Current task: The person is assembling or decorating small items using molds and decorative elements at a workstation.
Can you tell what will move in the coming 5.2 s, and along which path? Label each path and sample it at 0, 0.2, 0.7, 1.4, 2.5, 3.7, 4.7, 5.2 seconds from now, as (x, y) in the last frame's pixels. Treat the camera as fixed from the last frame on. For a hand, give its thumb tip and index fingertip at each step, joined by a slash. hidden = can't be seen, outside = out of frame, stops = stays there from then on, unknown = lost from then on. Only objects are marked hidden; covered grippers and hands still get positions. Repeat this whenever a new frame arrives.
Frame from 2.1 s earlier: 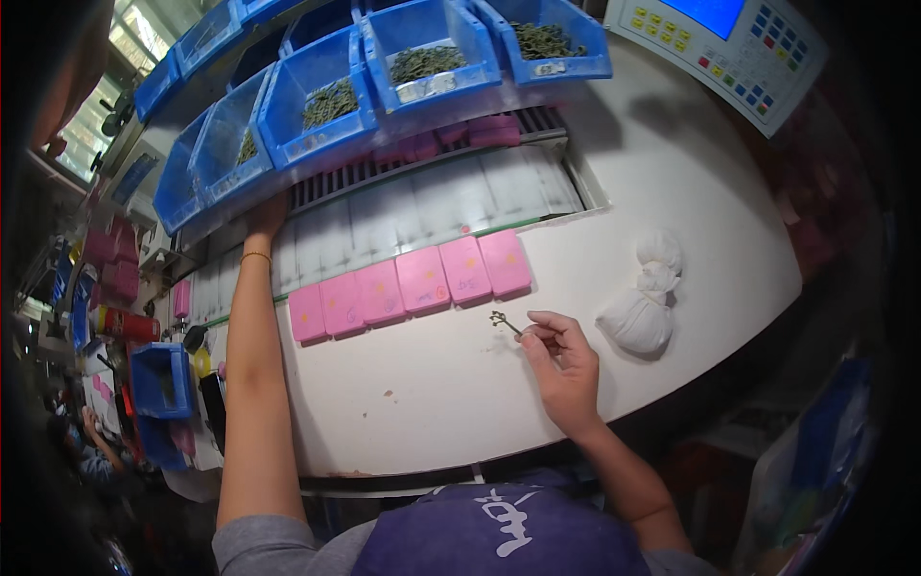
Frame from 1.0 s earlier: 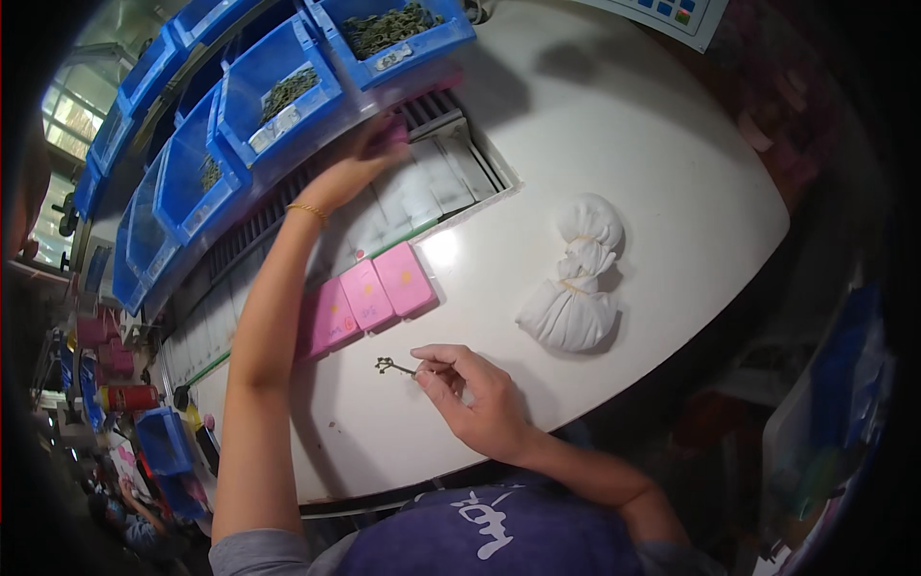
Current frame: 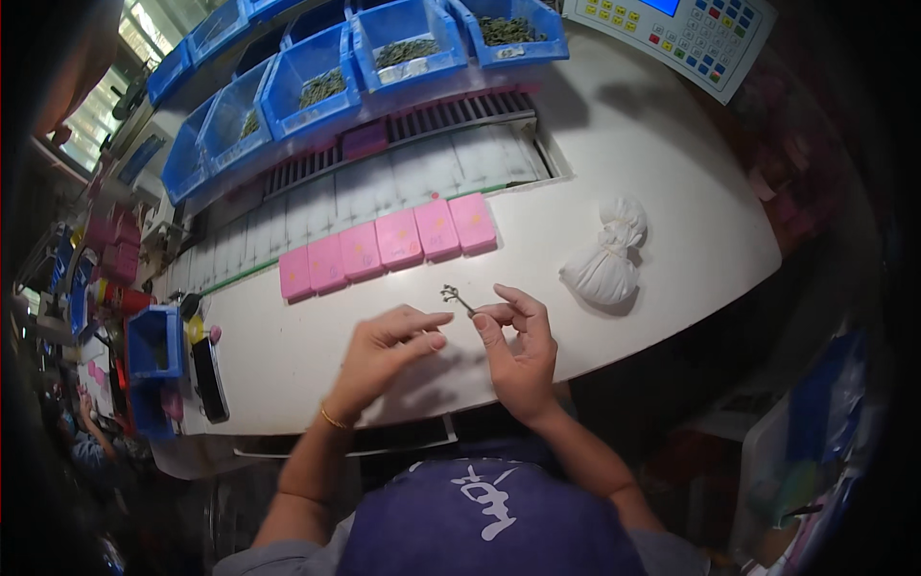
small dark green wax casting with stem: (456, 297) (425, 334) (406, 356) (418, 348) hidden hidden hidden hidden
pink rubber mold with yellow cavity: (472, 223) (472, 223) (472, 223) (472, 223) (472, 223) (479, 226) (426, 351) (446, 370)
left hand: (436, 334)/(443, 314) (435, 354)/(445, 334) (420, 363)/(432, 361) (424, 365)/(429, 365) (188, 194)/(192, 202) (483, 255)/(463, 200) (383, 340)/(435, 312) (450, 380)/(442, 334)
right hand: (484, 318)/(499, 287) (456, 356)/(467, 324) (437, 380)/(441, 370) (435, 379)/(439, 380) (454, 367)/(473, 375) (469, 349)/(475, 337) (487, 338)/(468, 316) (459, 370)/(448, 335)

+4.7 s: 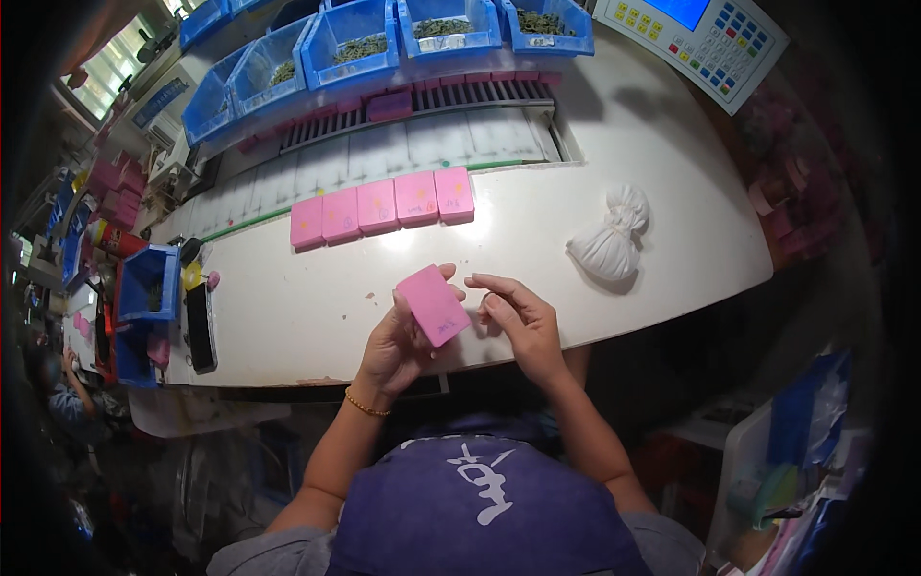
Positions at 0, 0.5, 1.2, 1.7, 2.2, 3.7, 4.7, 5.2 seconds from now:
pink rubber mold with yellow cavity: (433, 304) (451, 323) (467, 347) (440, 325) (439, 329) (426, 327) (411, 330) (400, 342)
left hand: (392, 289)/(442, 271) (451, 338)/(450, 289) (459, 357)/(465, 313) (457, 346)/(443, 301) (459, 355)/(447, 308) (427, 326)/(416, 304) (340, 298)/(415, 275) (354, 282)/(434, 299)
right hand: (492, 299)/(475, 278) (463, 326)/(454, 293) (480, 289)/(461, 286) (439, 348)/(443, 297) (446, 323)/(446, 286) (451, 329)/(443, 281) (472, 357)/(478, 294) (444, 339)/(453, 291)

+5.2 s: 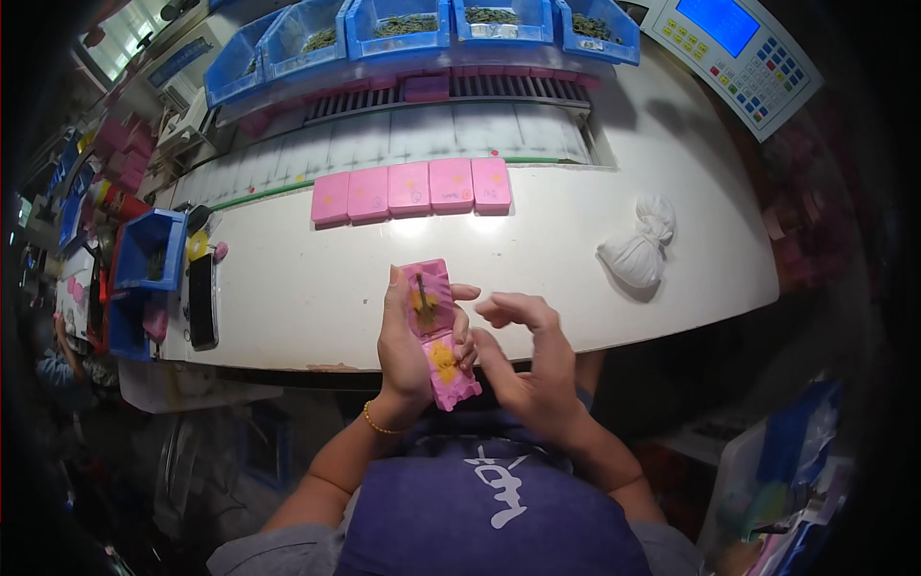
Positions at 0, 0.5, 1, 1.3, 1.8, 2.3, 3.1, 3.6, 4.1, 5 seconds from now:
pink rubber mold with yellow cavity: (437, 334) (449, 340) (447, 336) (450, 327) (448, 297) (447, 294) (442, 296) (442, 320) (450, 339) (469, 308)
small dark green wax casting with stem: (423, 298) (440, 306) (440, 304) (446, 307) (449, 311) (449, 309) (446, 312) (442, 311) (448, 314) (474, 316)
left hand: (388, 267)/(470, 292) (403, 278)/(469, 291) (403, 279)/(461, 300) (408, 282)/(470, 299) (420, 294)/(469, 296) (419, 290)/(469, 290) (415, 291)/(466, 288) (406, 283)/(461, 283) (419, 279)/(471, 312) (481, 341)/(472, 323)
right hand: (481, 334)/(500, 286) (462, 311)/(457, 251) (471, 323)/(478, 280) (462, 328)/(474, 276) (456, 325)/(481, 272) (456, 324)/(483, 268) (459, 323)/(479, 270) (463, 332)/(491, 268) (467, 284)/(462, 283) (489, 262)/(465, 289)

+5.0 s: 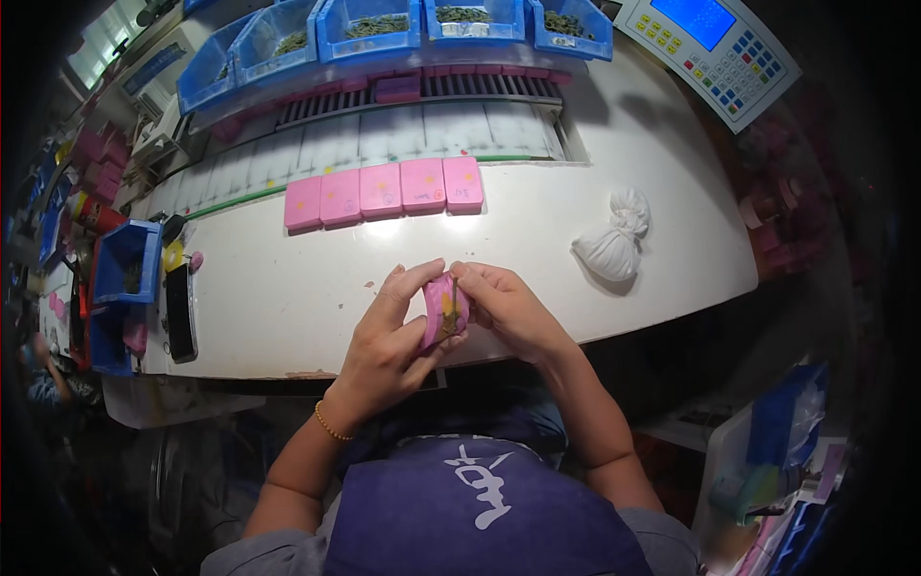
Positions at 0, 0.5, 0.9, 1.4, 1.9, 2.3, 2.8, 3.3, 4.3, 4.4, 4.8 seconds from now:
pink rubber mold with yellow cavity: (443, 308) (442, 311) (446, 315) (445, 317) (444, 313) (411, 313) (395, 331) (389, 323) (389, 315) (392, 313) (413, 301)
small dark green wax casting with stem: (449, 315) (449, 309) (459, 328) (464, 321) (470, 313) (487, 262) (494, 260) stops
white tied cloth powder pouch: (613, 242) (613, 242) (613, 242) (613, 242) (613, 242) (613, 242) (613, 242) (612, 256) (419, 344) (424, 370) (614, 269)
left hand: (457, 341)/(447, 323) (443, 345)/(438, 326) (431, 341)/(433, 328) (431, 344)/(427, 333) (426, 343)/(425, 330) (431, 342)/(419, 329) (347, 268)/(409, 274) (348, 270)/(396, 266) (353, 271)/(408, 279) (365, 270)/(419, 286) (367, 270)/(430, 285)
right hand: (461, 261)/(438, 288) (479, 271)/(473, 257) (483, 318)/(462, 301) (468, 332)/(446, 318) (487, 321)/(465, 295) (504, 270)/(502, 245) (416, 371)/(427, 381) (617, 234)/(618, 199) (476, 385)/(430, 342) (477, 417)/(423, 382) (528, 314)/(532, 265)

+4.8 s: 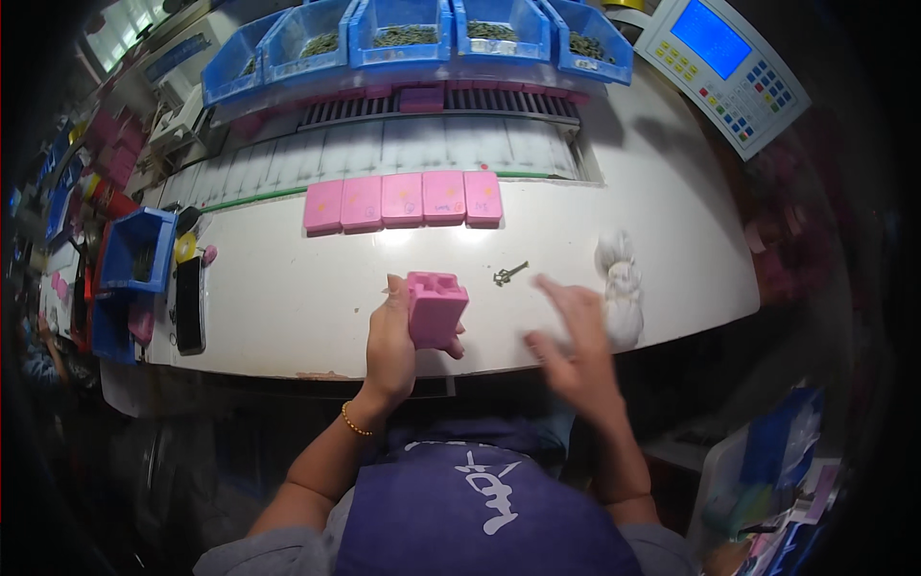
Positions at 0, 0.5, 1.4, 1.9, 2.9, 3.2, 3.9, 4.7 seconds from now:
pink rubber mold with yellow cavity: (435, 308) (474, 341) (453, 307) (392, 315) (194, 165) stops
small dark green wax casting with stem: (509, 274) (509, 274) (509, 274) (506, 274) (489, 274) (446, 294) (439, 294) (419, 278)
left hand: (387, 275)/(446, 293) (459, 345)/(460, 321) (430, 330)/(437, 301) (396, 337)/(371, 288) (369, 211)/(351, 187) (450, 315)/(455, 299) (446, 306)/(450, 316) (420, 291)/(426, 296)
right hand: (541, 327)/(548, 280) (476, 350)/(476, 324) (521, 296)/(517, 266) (534, 277)/(531, 261) (504, 294)/(497, 293) (467, 312)/(451, 325) (456, 329)/(462, 322) (440, 389)/(456, 395)

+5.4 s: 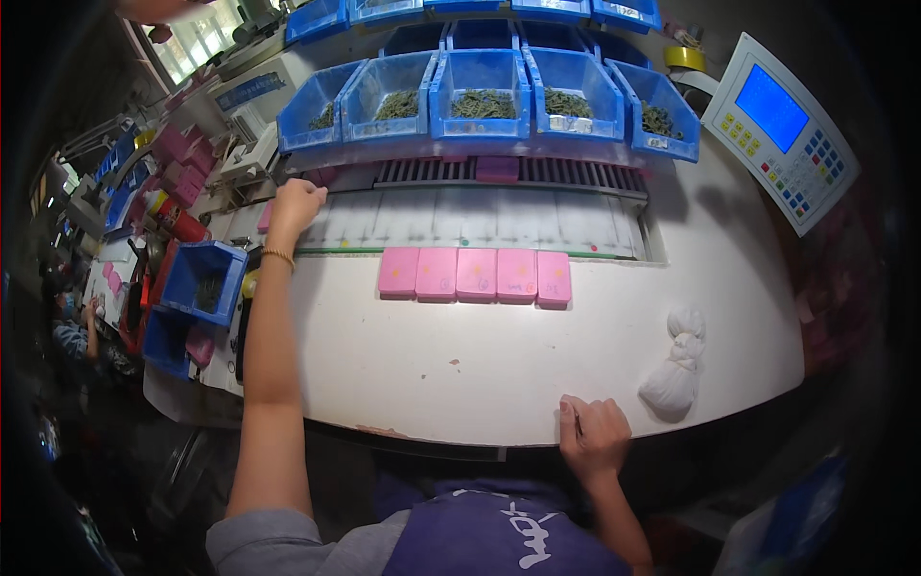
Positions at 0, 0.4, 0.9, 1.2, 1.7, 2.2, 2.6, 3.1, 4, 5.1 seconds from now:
pink rubber mold with blue cavity: (553, 278) (553, 278) (553, 278) (553, 278) (527, 384) (530, 409) (528, 407) (531, 409) (533, 405) (501, 422)
left hand: (326, 180)/(317, 197) (342, 143)/(339, 134) (336, 158)/(331, 147) (360, 195)/(350, 186) (485, 384)/(530, 370) (534, 428)/(538, 380) (530, 427)/(536, 380) (529, 427)/(537, 383) (526, 425)/(529, 385) (477, 359)/(515, 393)
right hand: (568, 403)/(570, 403) (564, 411)/(563, 404) (563, 410)/(564, 398) (570, 354)/(589, 306) (536, 413)/(551, 335) (540, 433)/(548, 381) (548, 427)/(545, 387) (535, 435)/(541, 396) (552, 403)/(545, 369) (522, 400)/(518, 371)

